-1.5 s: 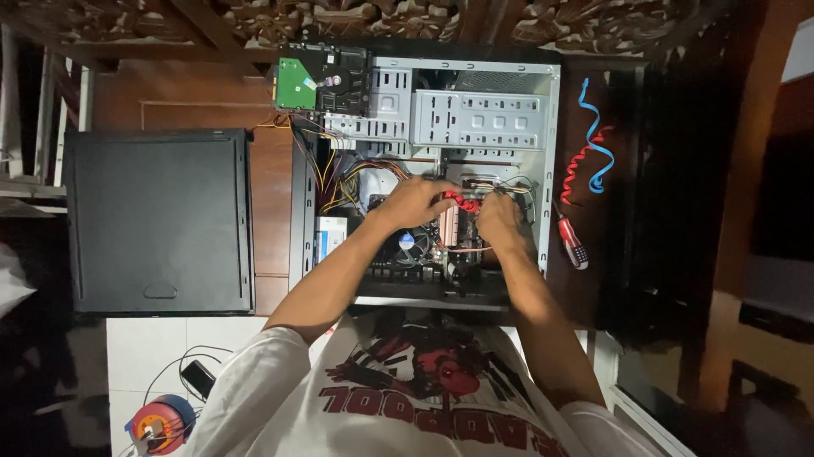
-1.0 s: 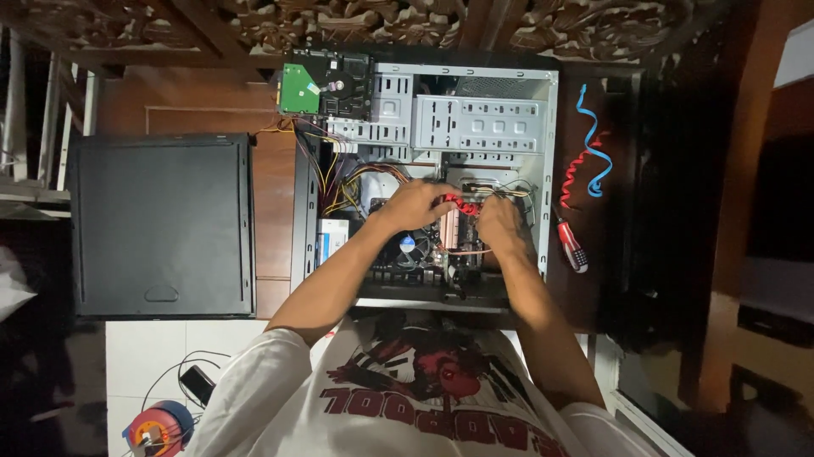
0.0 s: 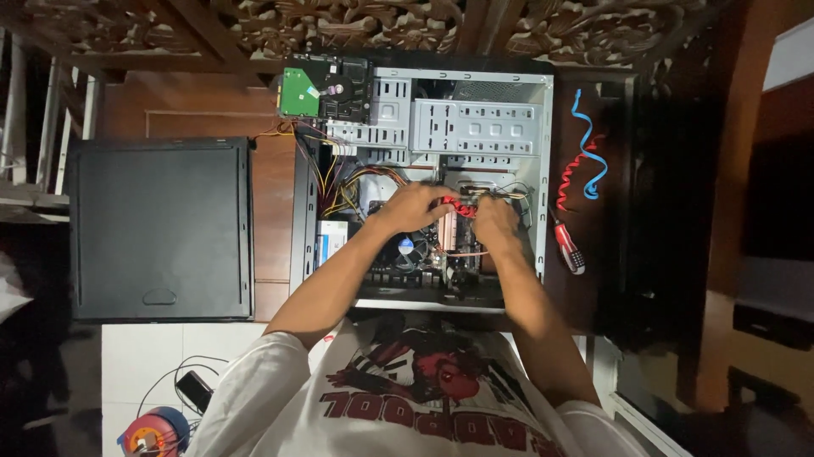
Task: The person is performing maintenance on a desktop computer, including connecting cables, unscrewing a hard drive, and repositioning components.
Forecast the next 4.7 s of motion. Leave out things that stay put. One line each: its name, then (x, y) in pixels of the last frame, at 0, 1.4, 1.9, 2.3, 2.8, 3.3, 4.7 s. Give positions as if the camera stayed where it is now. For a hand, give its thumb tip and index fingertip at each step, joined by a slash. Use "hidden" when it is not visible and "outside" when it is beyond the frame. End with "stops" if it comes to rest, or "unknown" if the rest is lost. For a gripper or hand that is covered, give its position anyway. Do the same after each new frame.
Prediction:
3.5-inch hard drive: (324, 89) (324, 89) (324, 89) (324, 89) (324, 89) (324, 89) (405, 132)
red coiled SATA cable: (459, 207) (455, 202) (452, 194) stops
left hand: (452, 213)/(456, 204) (396, 182)/(400, 184) (396, 187)/(399, 185) (398, 197)/(399, 194) (398, 192)/(400, 187) (379, 141)/(372, 135) (424, 173)/(413, 87)
right hand: (479, 224)/(482, 217) (459, 221)/(462, 215) (458, 203)/(470, 201) (452, 200)/(459, 186) (453, 196)/(459, 185) (452, 195)/(457, 186) (461, 170)/(468, 172)

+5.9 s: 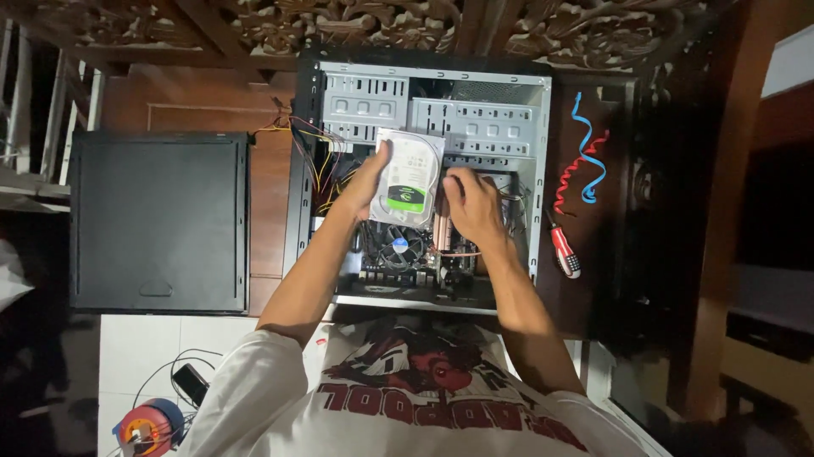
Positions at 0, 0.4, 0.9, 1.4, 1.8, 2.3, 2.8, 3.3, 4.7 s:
3.5-inch hard drive: (407, 178) (414, 188) (420, 204) (420, 203) (418, 188) stops
left hand: (396, 135)/(414, 155) (410, 150)/(424, 163) (428, 169)/(419, 177) (433, 179)/(417, 180) (428, 157)/(412, 169) (428, 159)/(421, 178) (420, 169)/(416, 191) (417, 169)/(413, 193) (424, 163)/(417, 172)
right hand: (444, 180)/(446, 178) (430, 194)/(435, 192) (421, 202)/(421, 195) (418, 199)/(427, 199) (407, 207)/(424, 187) (408, 207)/(423, 185) (411, 204)/(421, 187) (409, 206)/(419, 187) (416, 209)/(434, 203)

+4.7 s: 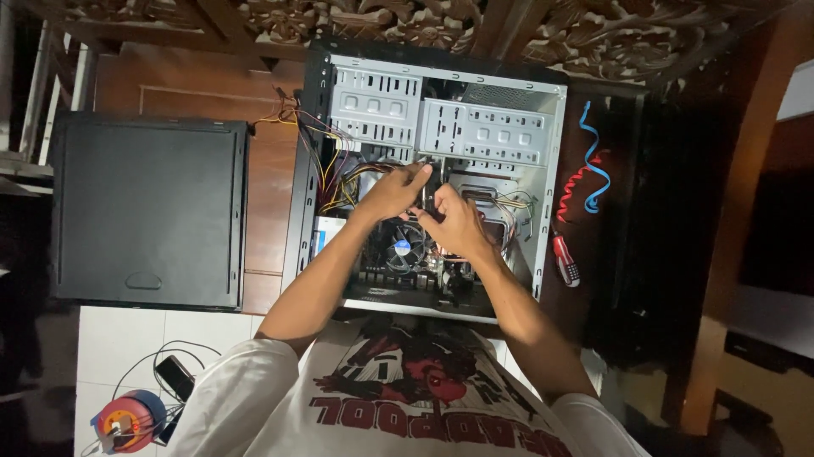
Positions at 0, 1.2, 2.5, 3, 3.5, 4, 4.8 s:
3.5-inch hard drive: (430, 190) (425, 193) (417, 177) (425, 171) stops
red coiled SATA cable: (478, 213) (478, 213) (478, 213) (478, 213) (478, 213) (478, 213) (437, 193)
left hand: (434, 168)/(424, 175) (397, 200)/(391, 200) (414, 164)/(393, 180) (421, 185)/(421, 186) (417, 168)/(406, 200) (420, 163)/(419, 180) (415, 160)/(398, 186)
right hand: (421, 213)/(440, 208) (416, 208)/(431, 211) (403, 187)/(419, 187) (410, 193)/(423, 168) (413, 189)/(417, 171) (413, 198)/(427, 165) (421, 193)/(419, 192)

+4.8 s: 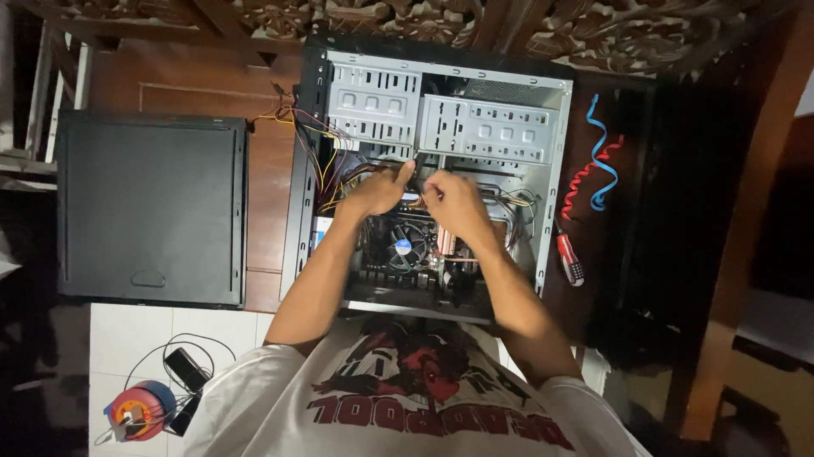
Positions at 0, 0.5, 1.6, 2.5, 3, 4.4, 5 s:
red coiled SATA cable: (439, 193) (468, 205) stops
left hand: (416, 158)/(400, 184) (426, 180)/(404, 193) (437, 178)/(416, 174) (433, 172)/(428, 158) stops
right hand: (423, 191)/(421, 191) (419, 216)/(429, 211) (422, 217)/(428, 230) (420, 225)/(424, 219) (418, 214)/(427, 215) (416, 214)/(420, 192) (419, 216)/(424, 196)

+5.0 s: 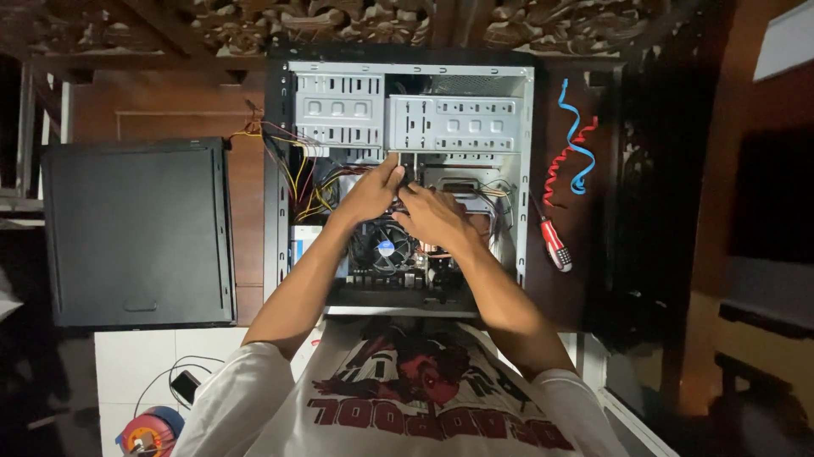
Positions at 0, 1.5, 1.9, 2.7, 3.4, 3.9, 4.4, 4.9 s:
left hand: (400, 168)/(398, 157) (398, 169)/(394, 158) (401, 169)/(394, 157) (413, 172)/(400, 160) stops
right hand: (397, 216)/(402, 196) (515, 237)/(519, 226) (524, 240)/(521, 246) (537, 233)/(538, 234) (544, 261)/(538, 264) (545, 261)/(543, 258) (552, 259)/(551, 255) (567, 143)/(568, 138)

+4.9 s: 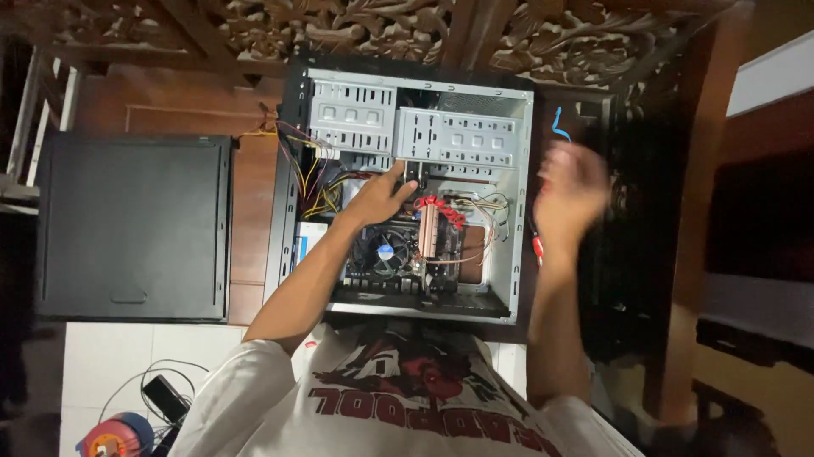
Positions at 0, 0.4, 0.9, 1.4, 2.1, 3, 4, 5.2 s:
right hand: (558, 160)/(559, 156) (423, 142)/(418, 139) (432, 137)/(428, 133) (419, 150)/(414, 148) (421, 151)/(415, 148) (415, 153)/(416, 147) (418, 145)/(420, 146) (424, 149)/(418, 143)

